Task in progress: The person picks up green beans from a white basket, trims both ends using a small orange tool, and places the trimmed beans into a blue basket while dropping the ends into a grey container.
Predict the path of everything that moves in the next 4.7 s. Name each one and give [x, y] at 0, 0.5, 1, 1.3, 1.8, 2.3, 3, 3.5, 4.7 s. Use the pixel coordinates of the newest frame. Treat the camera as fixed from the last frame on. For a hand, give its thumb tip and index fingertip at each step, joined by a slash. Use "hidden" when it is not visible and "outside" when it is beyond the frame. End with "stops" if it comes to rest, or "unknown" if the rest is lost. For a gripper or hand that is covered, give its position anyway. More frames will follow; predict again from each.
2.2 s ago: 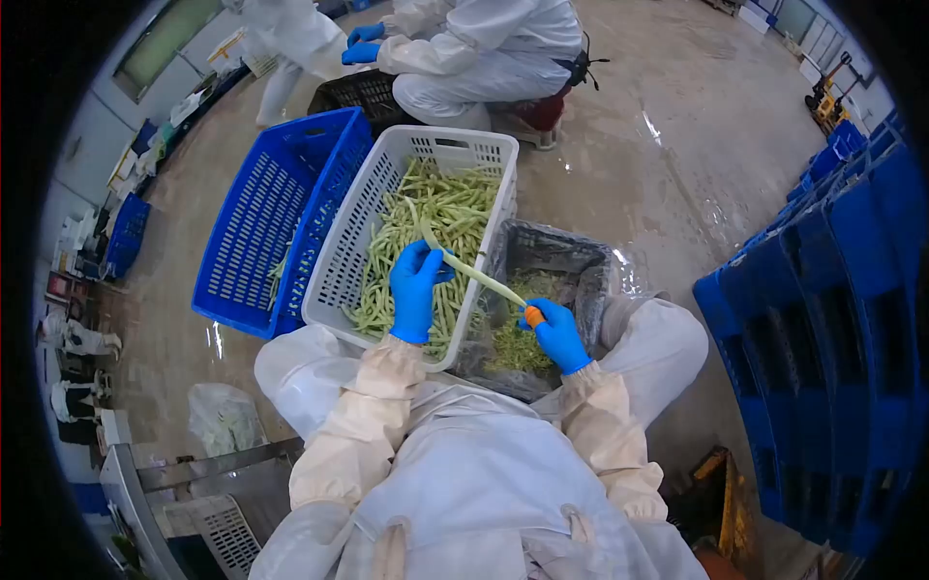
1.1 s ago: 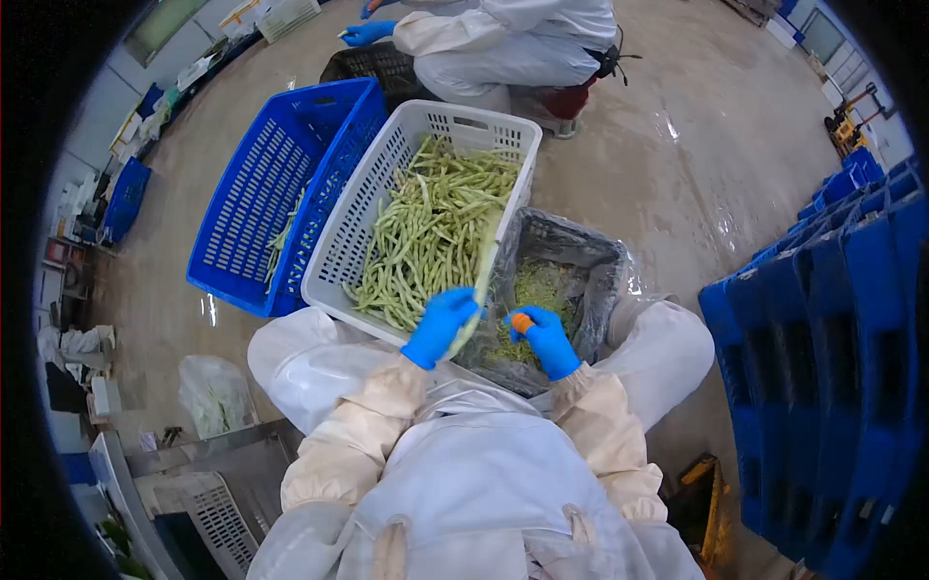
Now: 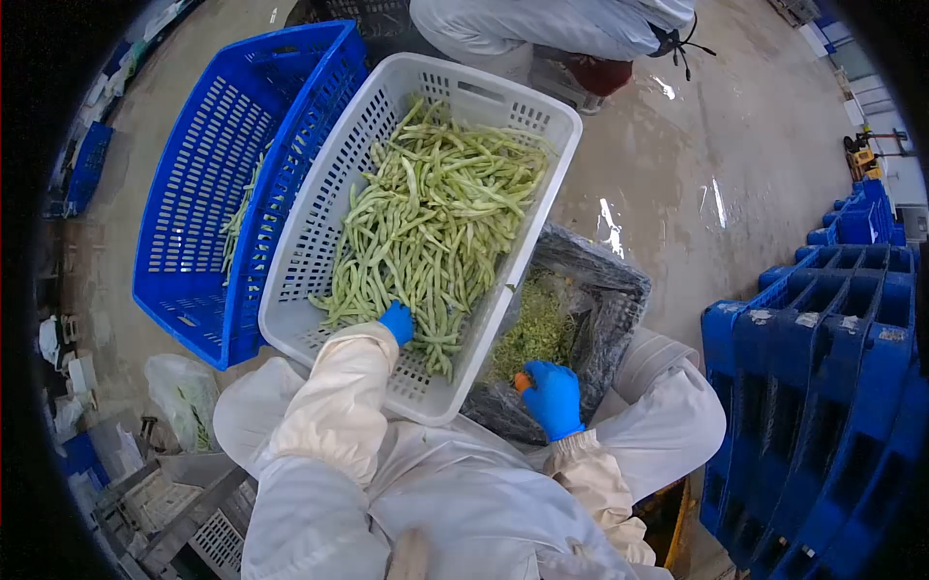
small orange trimming tool: [521, 381] [531, 389] [535, 422] [556, 418] [641, 373] [573, 406] [608, 399] [543, 395] [521, 385]
green bean: hidden [433, 331] [462, 358] [480, 363] [457, 427] [515, 370] [507, 397] [236, 274] hidden
left hand: [403, 328]/[402, 327] [410, 338]/[433, 327] [492, 403]/[511, 391] [518, 413]/[540, 401] [339, 436]/[364, 413] [443, 406]/[464, 380] [459, 409]/[463, 393] [258, 334]/[264, 318] [340, 230]/[358, 222]
right hand: [521, 380]/[530, 367] [533, 380]/[536, 360] [532, 416]/[529, 400] [549, 413]/[543, 404] [637, 369]/[634, 359] [569, 404]/[559, 390] [600, 394]/[591, 391] [536, 395]/[529, 391] [517, 377]/[525, 356]

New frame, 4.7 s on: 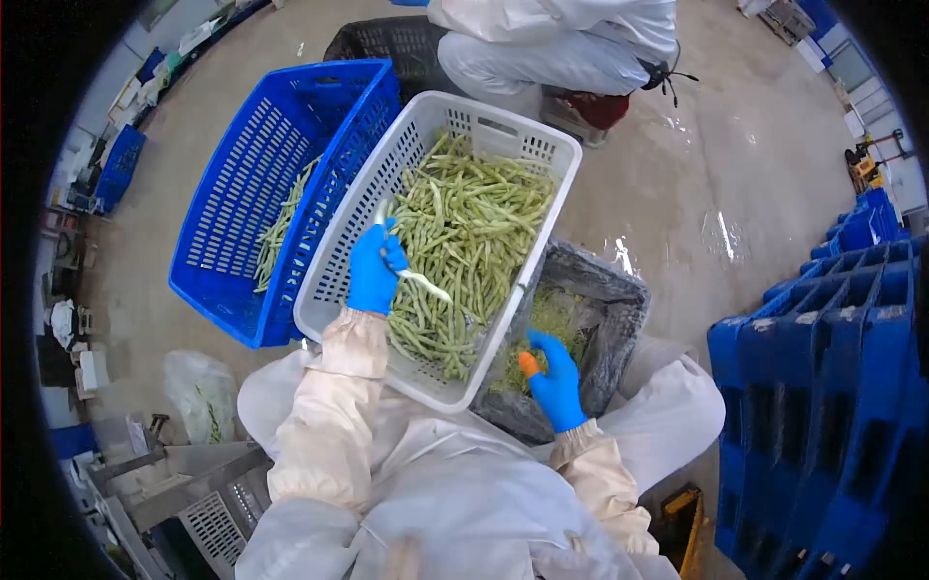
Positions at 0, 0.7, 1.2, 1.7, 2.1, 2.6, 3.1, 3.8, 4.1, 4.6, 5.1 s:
small orange trimming tool: [528, 364] [528, 395] [517, 411] [670, 373] [561, 382] [568, 377] [541, 382] [556, 371] [561, 367] [556, 381] [557, 373]
green bean: [402, 271] [486, 343] [539, 334] [503, 344] [514, 361] [515, 357] [490, 380] [436, 335] [460, 338] [506, 381] [507, 374]
left hand: [380, 226]/[394, 222] [475, 282]/[485, 274] [547, 322]/[543, 325] [499, 341]/[501, 350] [514, 356]/[513, 368] [512, 361]/[513, 354] [499, 357]/[508, 354] [412, 298]/[434, 298] [448, 341]/[458, 338] [508, 388]/[508, 375] [502, 386]/[500, 373]
right hand: [525, 356]/[532, 338] [529, 390]/[531, 372] [515, 410]/[514, 396] [663, 364]/[661, 356] [557, 377]/[558, 363] [564, 370]/[556, 365] [535, 376]/[527, 374] [563, 380]/[562, 383] [561, 366]/[566, 357] [546, 377]/[546, 363] [551, 366]/[552, 355]

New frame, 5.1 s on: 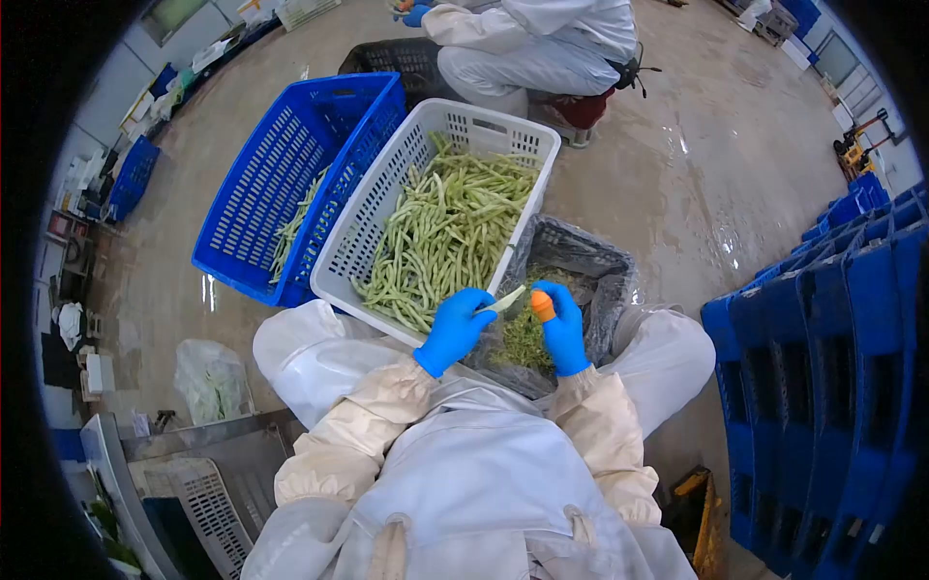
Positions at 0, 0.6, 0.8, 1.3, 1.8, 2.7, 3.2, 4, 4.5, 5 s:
small orange trimming tool: [541, 304] [513, 327] [542, 319] [525, 330] [525, 320] [538, 324] [558, 317] [526, 326] [527, 316] [567, 314]
green bean: [496, 306] [465, 269] [311, 169] hidden hidden hidden hidden hidden hidden hidden
green bean: hidden hidden hidden hidden hidden [499, 300] [467, 281] [482, 286] [484, 308] [264, 183]
left hand: [493, 316]/[490, 306] [460, 283]/[457, 274] [315, 192]/[309, 180] [397, 288]/[395, 289] [402, 262]/[400, 250] [482, 300]/[493, 288] [470, 269]/[475, 260] [472, 269]/[472, 262] [478, 296]/[490, 282] [290, 189]/[280, 175]
right hand: [536, 297]/[536, 289] [512, 321]/[514, 318] [540, 319]/[551, 317] [523, 327]/[535, 323] [521, 320]/[525, 312] [531, 318]/[521, 317] [549, 316]/[539, 315] [526, 320]/[527, 311] [525, 309]/[519, 305] [569, 310]/[575, 303]

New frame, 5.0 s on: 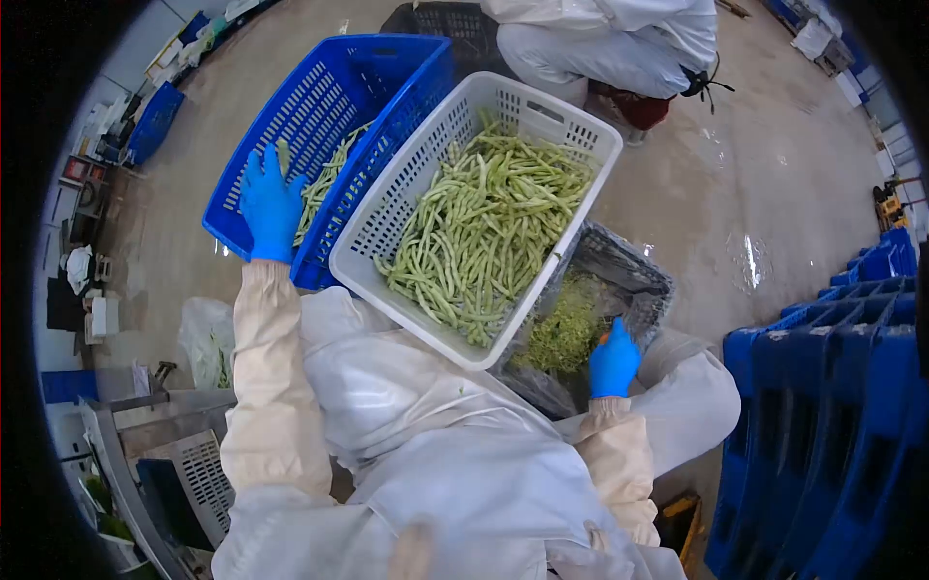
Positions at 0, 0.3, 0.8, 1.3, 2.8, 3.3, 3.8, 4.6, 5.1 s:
small orange trimming tool: [604, 338] [573, 346] [554, 344] [558, 335] [597, 351] [584, 342] [565, 338] [569, 325] [592, 352]
green bean: hidden hidden hidden [523, 263] [550, 327] [420, 223] hidden hidden hidden
green bean: hidden hidden hidden hidden hidden hidden hidden [511, 252] [556, 316]
left hand: [314, 166]/[304, 148] [429, 258]/[430, 254] [442, 271]/[443, 268] [524, 239]/[528, 248] [538, 327]/[543, 327] [415, 204]/[433, 189] [446, 267]/[443, 266] [506, 257]/[504, 253] [542, 317]/[548, 304]
right hand: [607, 335]/[614, 328] [577, 342]/[587, 344] [553, 342]/[561, 341] [557, 327]/[563, 302] [597, 343]/[599, 334] [581, 341]/[583, 336] [567, 333]/[576, 319] [567, 317]/[567, 303] [587, 346]/[577, 340]

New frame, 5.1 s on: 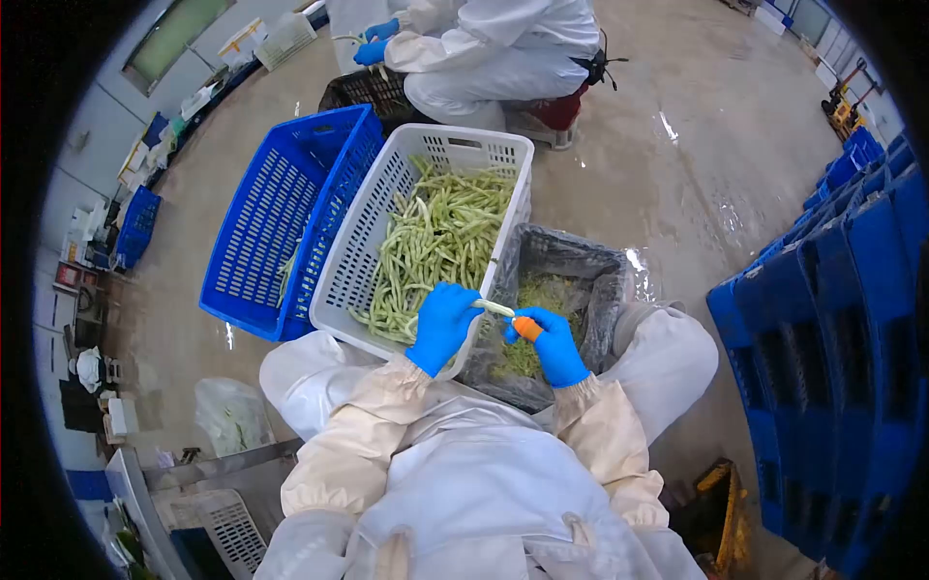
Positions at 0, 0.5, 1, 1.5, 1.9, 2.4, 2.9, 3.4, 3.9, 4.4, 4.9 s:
small orange trimming tool: [527, 328] [532, 327] [495, 345] [528, 320] [525, 324] [521, 327] [554, 311] [547, 339] [505, 335] [492, 324] [496, 340]
green bean: [486, 304] [475, 314] [458, 293] [498, 316] [512, 337] [509, 356] [425, 312] [251, 259] hidden hidden hidden
green bean: hidden hidden hidden hidden hidden hidden hidden hidden hidden [419, 245] [459, 267]
left hand: [477, 310]/[478, 296] [454, 274]/[467, 268] [411, 245]/[435, 242] [498, 325]/[507, 312] [491, 344]/[493, 317] [501, 314]/[503, 315] [384, 266]/[397, 263] [296, 228]/[289, 219] [431, 298]/[432, 297] [424, 248]/[432, 247] [464, 262]/[469, 267]
right hand: [520, 323]/[511, 321] [529, 320]/[522, 321] [488, 339]/[472, 332] [519, 317]/[503, 318] [520, 322]/[520, 324] [515, 322]/[511, 323] [547, 306]/[538, 307] [548, 339]/[555, 338] [506, 331]/[508, 317] [487, 319]/[490, 307] [494, 337]/[491, 319]

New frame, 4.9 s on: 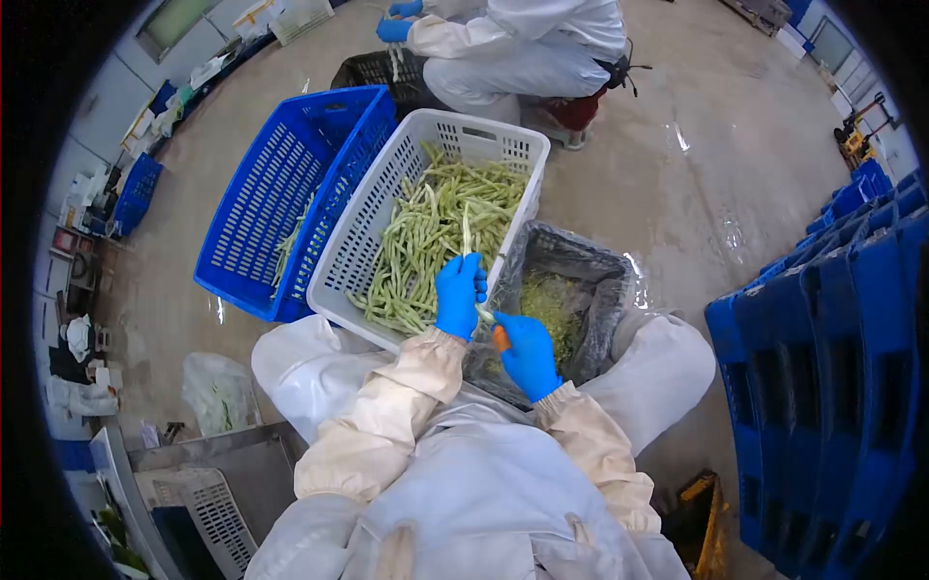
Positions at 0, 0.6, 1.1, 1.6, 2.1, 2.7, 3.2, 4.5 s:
small orange trimming tool: [501, 338] [595, 309] [528, 324] [526, 322] [558, 321] [514, 323] [500, 316] [553, 311]
green bean: [469, 261] [484, 279] [473, 318] [477, 321] [248, 185] hidden hidden hidden
green bean: hidden hidden hidden hidden hidden hidden [462, 297] [430, 260]
left hand: [474, 256]/[479, 261] [476, 291]/[478, 294] [458, 326]/[463, 328] [471, 320]/[480, 320] [282, 199]/[278, 195] [424, 329]/[425, 328] [441, 293]/[448, 285] [427, 269]/[436, 256]
right hand: [499, 335]/[498, 317] [585, 305]/[589, 300] [525, 323]/[523, 307] [523, 315]/[516, 314] [557, 318]/[561, 308] [513, 318]/[516, 308] [499, 307]/[495, 296] [552, 308]/[549, 301]

